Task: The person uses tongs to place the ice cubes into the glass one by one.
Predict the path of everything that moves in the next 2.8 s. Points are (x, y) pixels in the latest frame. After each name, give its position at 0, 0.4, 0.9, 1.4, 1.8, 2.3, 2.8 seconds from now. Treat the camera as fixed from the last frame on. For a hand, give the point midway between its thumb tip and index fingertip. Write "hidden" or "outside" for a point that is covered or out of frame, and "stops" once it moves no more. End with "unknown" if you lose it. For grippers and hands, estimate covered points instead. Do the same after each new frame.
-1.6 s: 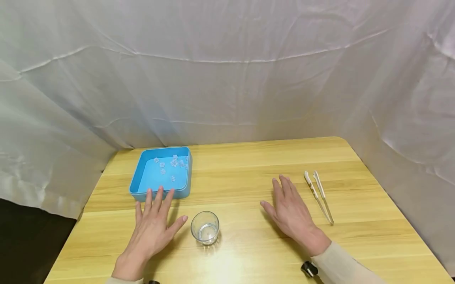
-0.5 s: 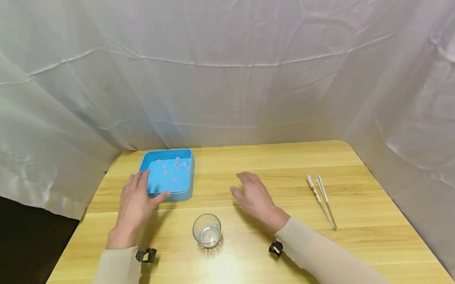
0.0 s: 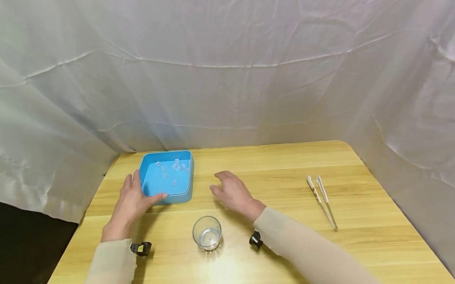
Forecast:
blue square tin: (166, 176) (166, 176) (174, 173) (188, 172) (200, 172) (213, 170) (222, 169)
small clear ice cube: (174, 182) (175, 183) (183, 177) (195, 177) (207, 177) (219, 176) (228, 174)
small clear ice cube: (164, 175) (165, 175) (171, 173) (184, 172) (195, 171) (208, 169) (217, 167)
left hand: (154, 181) (154, 183) (159, 182) (172, 180) (184, 181) (197, 180) (205, 177)
right hand: (215, 180) (206, 184) (201, 181) (211, 180) (222, 181) (236, 178) (244, 178)

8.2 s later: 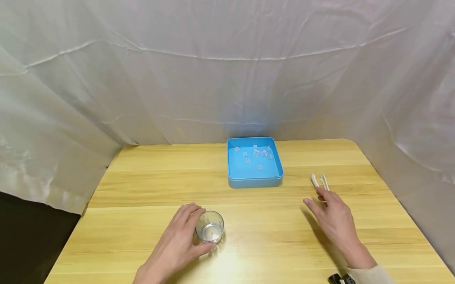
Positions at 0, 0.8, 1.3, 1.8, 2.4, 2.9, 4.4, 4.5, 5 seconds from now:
clear drinking glass: (210, 228) (214, 225) (215, 220) (215, 220) (215, 220) (215, 220) (237, 202) stops
white-tipped metal tongs: (322, 185) (322, 185) (329, 199) (331, 199) (330, 198) (330, 196) (327, 194) stops
left hand: (212, 228) (214, 224) (216, 219) (216, 219) (216, 219) (217, 219) (239, 200) stops
right hand: (312, 193) (330, 203) (329, 210) (332, 210) (337, 209) (338, 205) (338, 202) stops

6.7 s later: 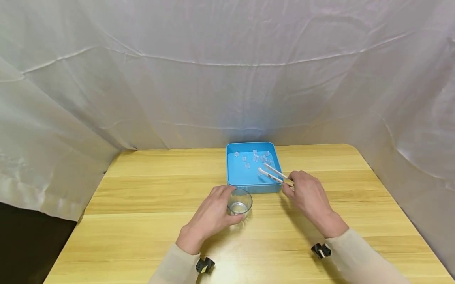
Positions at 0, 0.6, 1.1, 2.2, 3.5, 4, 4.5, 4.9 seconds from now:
white-tipped metal tongs: (280, 177) (279, 177) (278, 178) (275, 178) (276, 184) (266, 201) (264, 206) (264, 206)
small clear ice cube: (259, 173) (259, 173) (259, 173) (259, 171) (255, 173) (240, 189) (238, 194) (238, 194)
right hand: (290, 183) (289, 183) (286, 184) (284, 184) (285, 190) (278, 208) (276, 214) (276, 213)

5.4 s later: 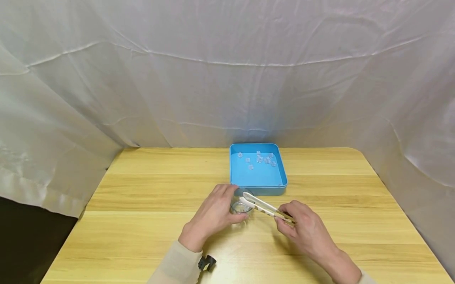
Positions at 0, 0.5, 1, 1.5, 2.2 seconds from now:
white-tipped metal tongs: (268, 209) (268, 209) (268, 209) (279, 190) (276, 170)
right hand: (279, 217) (279, 217) (279, 216) (290, 197) (284, 177)

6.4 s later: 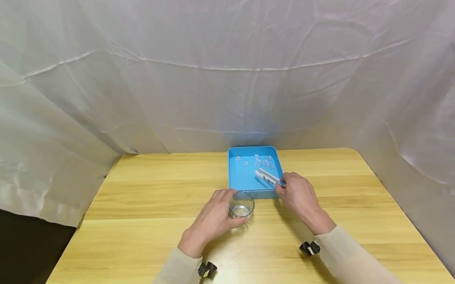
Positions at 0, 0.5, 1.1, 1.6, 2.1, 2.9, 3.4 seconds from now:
white-tipped metal tongs: (274, 180) (274, 183) (272, 198) (268, 210) stops
small clear ice cube: (257, 173) (255, 173) (247, 187) (242, 199) (243, 201) hidden hidden
right hand: (283, 187) (284, 190) (282, 206) (278, 218) stops

